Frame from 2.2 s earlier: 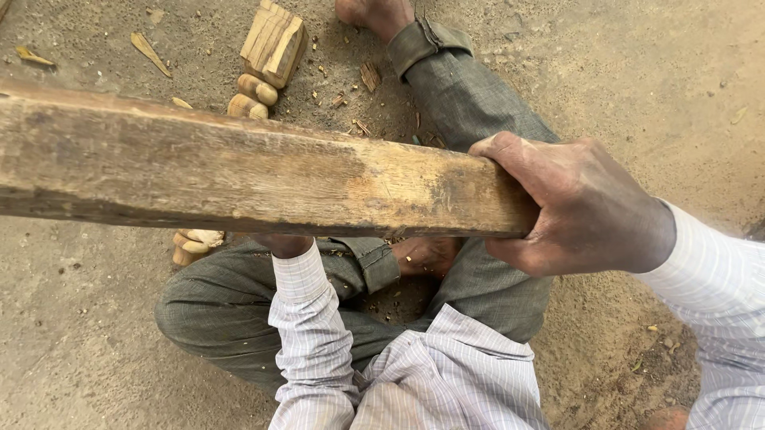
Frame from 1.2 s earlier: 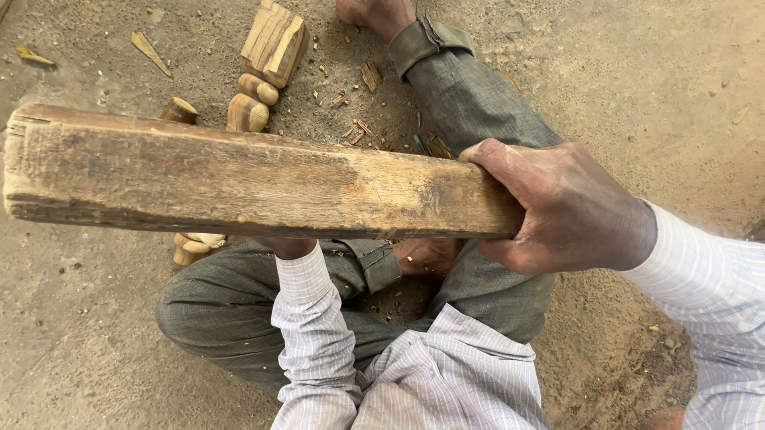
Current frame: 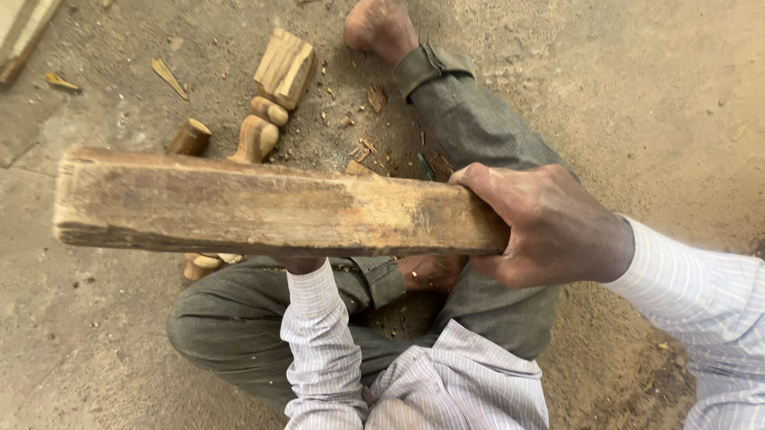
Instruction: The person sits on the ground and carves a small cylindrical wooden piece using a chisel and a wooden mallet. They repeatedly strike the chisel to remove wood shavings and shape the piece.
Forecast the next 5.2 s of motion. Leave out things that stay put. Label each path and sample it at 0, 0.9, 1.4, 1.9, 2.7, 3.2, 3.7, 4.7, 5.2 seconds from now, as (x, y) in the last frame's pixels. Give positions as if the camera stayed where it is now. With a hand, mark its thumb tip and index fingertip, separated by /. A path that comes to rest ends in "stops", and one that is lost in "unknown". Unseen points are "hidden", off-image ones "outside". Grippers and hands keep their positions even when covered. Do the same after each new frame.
long wooden block mallet: (282, 210) (262, 232) (250, 194) (275, 144) (281, 168) (341, 156) (386, 106) (381, 113) (349, 188)
chisel with metal-ringed wooden handle: hidden hidden hidden hidden hidden (324, 195) (340, 173) (347, 178) (352, 142)
left hand: (305, 190)/(263, 180) (338, 182)/(291, 177) (360, 165)/(315, 156) (358, 153)/(307, 144) (348, 155)/(291, 151) (367, 167)/(310, 158) (380, 163)/(357, 155) (383, 162)/(369, 156) (402, 143)/(372, 116)
right hand: (472, 250)/(456, 186) (480, 214)/(439, 161) (487, 231)/(478, 174) (481, 236)/(486, 190) (510, 222)/(504, 182) (514, 228)/(510, 185) (532, 248)/(536, 176) (523, 226)/(531, 179) (510, 217)/(506, 183)

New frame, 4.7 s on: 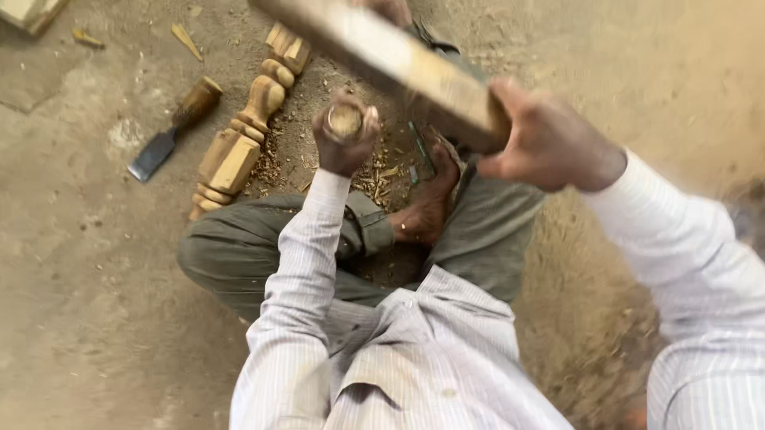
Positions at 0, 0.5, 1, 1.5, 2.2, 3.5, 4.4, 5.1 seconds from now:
long wooden block mallet: (377, 57) (347, 122) (344, 108) (723, 92) (712, 121) (396, 80) (517, 135) (515, 145)
chisel with metal-ringed wooden handle: (344, 122) (351, 89) (356, 96) (362, 102) (368, 102) (366, 107) (359, 122) (413, 51)
left hand: (376, 110)/(365, 103) (393, 93)/(369, 65) (388, 100)/(377, 80) (390, 95)/(379, 86) (393, 97)/(381, 84) (392, 105)/(375, 96) (387, 109)/(377, 115) (432, 63)/(409, 49)
right hand: (493, 161)/(499, 118) (482, 153)/(479, 120) (463, 151)/(466, 127) (619, 108)/(682, 29) (549, 138)/(575, 70) (494, 175)/(492, 135) (509, 222)/(523, 200) (508, 230)/(522, 207)

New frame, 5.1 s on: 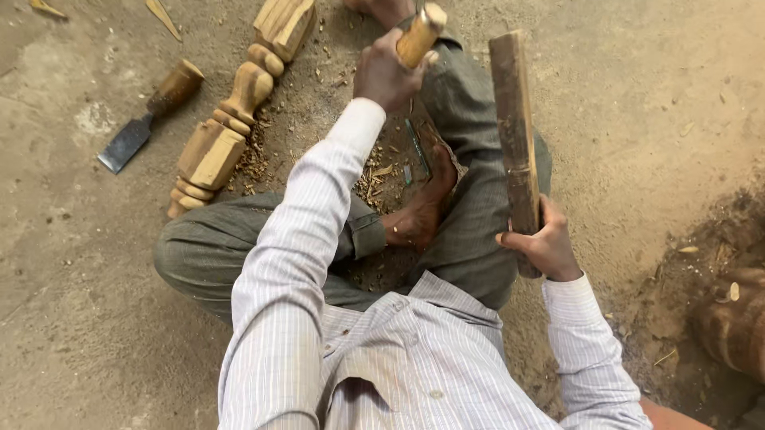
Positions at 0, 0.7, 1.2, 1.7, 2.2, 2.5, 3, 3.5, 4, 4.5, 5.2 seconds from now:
long wooden block mallet: (515, 149) (526, 151) (531, 154) (529, 154) (514, 155) (366, 91) (341, 163) (312, 157) (297, 170) (294, 137) (328, 92)
chisel with metal-ringed wooden handle: (415, 43) (275, 158) (278, 164) (286, 165) (314, 169) (305, 171) hidden hidden hidden hidden (302, 160)
left hand: (434, 57)/(410, 40) (318, 138)/(298, 133) (319, 139)/(302, 139) (324, 140)/(308, 141) (349, 145)/(336, 141) (344, 144)/(330, 133) (348, 134)/(336, 126) (346, 129)/(335, 122) (346, 136)/(334, 127) (355, 115)/(343, 108) (352, 116)/(340, 110)
right hand: (502, 236)/(517, 214) (504, 240)/(522, 217) (506, 244)/(522, 222) (504, 246)/(521, 222) (499, 247)/(513, 215) (490, 227)/(498, 175) (491, 205)/(490, 169) (474, 194)/(482, 156) (449, 205)/(464, 172) (460, 179)/(461, 138) (485, 196)/(499, 153)

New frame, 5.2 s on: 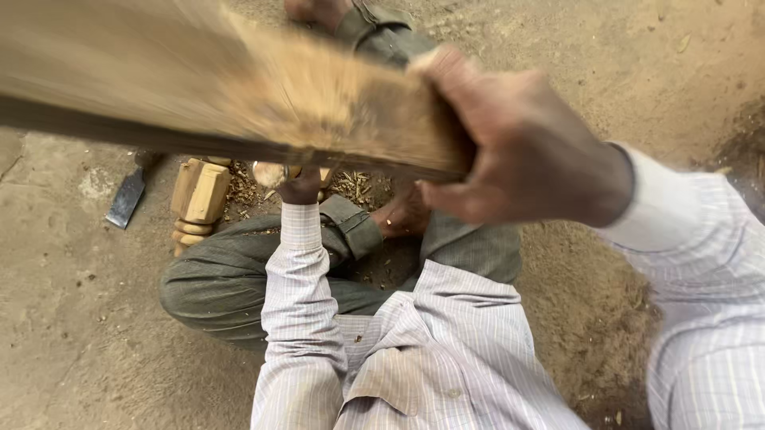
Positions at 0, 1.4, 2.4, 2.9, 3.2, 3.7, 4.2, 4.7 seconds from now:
long wooden block mallet: (233, 90) (455, 29) (673, 110) outside (468, 73) (502, 103) (507, 111) (498, 110)
chisel with metal-ringed wooden handle: (273, 173) (315, 104) (346, 104) (344, 111) (333, 137) (346, 81) (362, 11) (290, 63)
left hand: (311, 116)/(297, 114) (348, 103)/(333, 91) (373, 112)/(352, 98) (367, 121)/(349, 94) (359, 130)/(340, 116) (377, 80)/(356, 59) (385, 23)/(356, 14) (340, 78)/(299, 41)
right hand: (438, 158)/(432, 106) (439, 159)/(443, 96) (604, 150)/(628, 71) (472, 162)/(482, 127) (508, 184)/(516, 140) (503, 204)/(516, 172) (507, 208)/(518, 180) (500, 206)/(514, 175)

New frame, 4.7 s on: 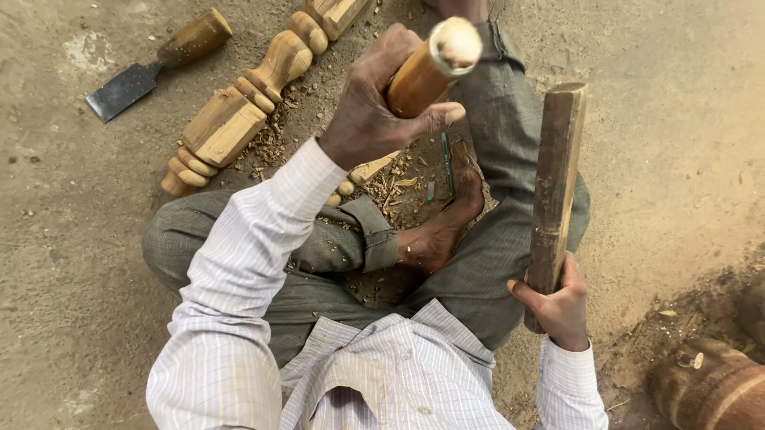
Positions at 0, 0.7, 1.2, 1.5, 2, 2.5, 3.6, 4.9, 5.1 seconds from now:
chisel with metal-ringed wooden handle: (421, 79) (409, 160) (478, 68) (468, 61) (465, 52) (469, 42) (478, 30) (465, 36) (442, 76)
left hand: (461, 121)/(445, 65) (439, 174)/(432, 144) (476, 96)/(474, 61) (467, 85)/(460, 63) (455, 79)/(446, 52) (486, 73)/(467, 41) (494, 49)/(470, 12) (485, 72)/(470, 25) (476, 101)/(462, 68)

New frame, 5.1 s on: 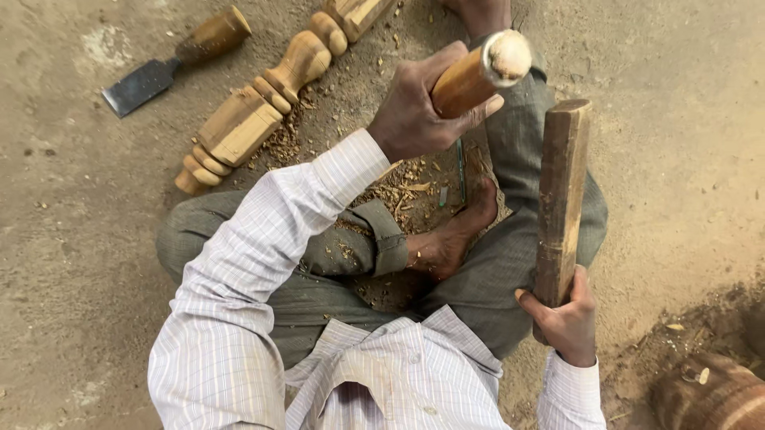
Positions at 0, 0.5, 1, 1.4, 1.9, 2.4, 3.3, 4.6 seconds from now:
long wooden block mallet: (561, 215) (565, 215) (591, 212) (655, 162) (736, 125) (695, 103) (729, 114) (570, 177)
chisel with metal-ringed wooden handle: (466, 84) (471, 94) (506, 78) (512, 80) (507, 78) (507, 81) (495, 84) (393, 154)
left hand: (500, 110)/(487, 75) (492, 126)/(489, 89) (500, 104)/(502, 79) (498, 104)/(508, 81) (492, 104)/(502, 81) (490, 111)/(502, 86) (496, 109)/(491, 82) (425, 179)/(421, 150)
right hand: (521, 292)/(552, 271) (521, 292)/(553, 272) (535, 294)/(558, 274) (571, 273)/(590, 243) (626, 219)/(645, 193) (607, 215)/(621, 185) (638, 225)/(655, 192) (519, 282)/(539, 247)

